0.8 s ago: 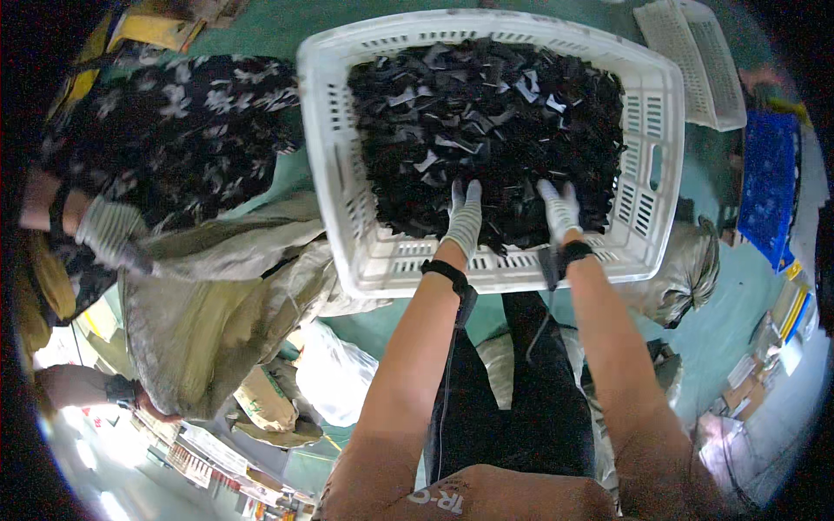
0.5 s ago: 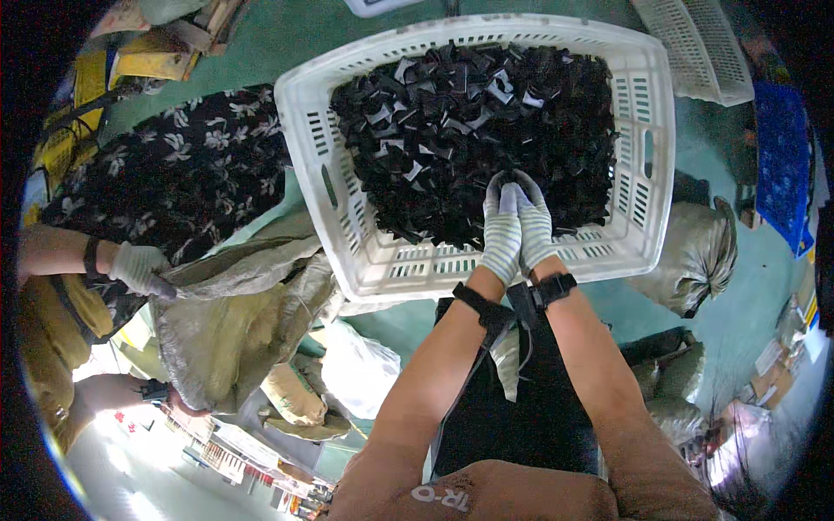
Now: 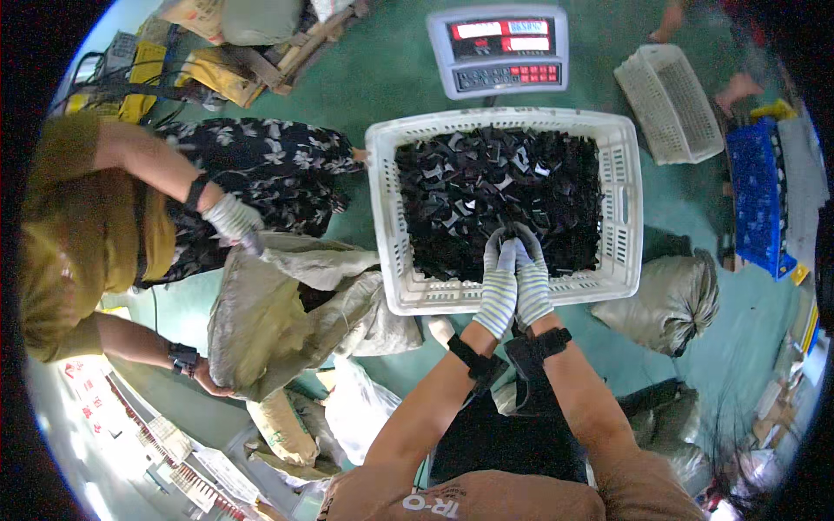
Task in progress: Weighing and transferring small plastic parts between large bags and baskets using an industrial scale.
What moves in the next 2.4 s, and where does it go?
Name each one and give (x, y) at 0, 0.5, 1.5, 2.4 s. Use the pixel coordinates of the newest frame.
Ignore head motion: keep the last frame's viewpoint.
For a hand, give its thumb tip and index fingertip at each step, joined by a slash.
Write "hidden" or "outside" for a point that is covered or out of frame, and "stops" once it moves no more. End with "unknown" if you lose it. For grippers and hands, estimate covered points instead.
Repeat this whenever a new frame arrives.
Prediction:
handful of black plastic parts: (508, 234) (386, 304) hidden hidden
left hand: (509, 241)/(506, 230) (379, 319)/(383, 295) (325, 340)/(336, 328) (423, 374)/(428, 369)
right hand: (516, 241)/(518, 226) (395, 312)/(398, 290) (393, 303)/(402, 283) (530, 236)/(538, 230)

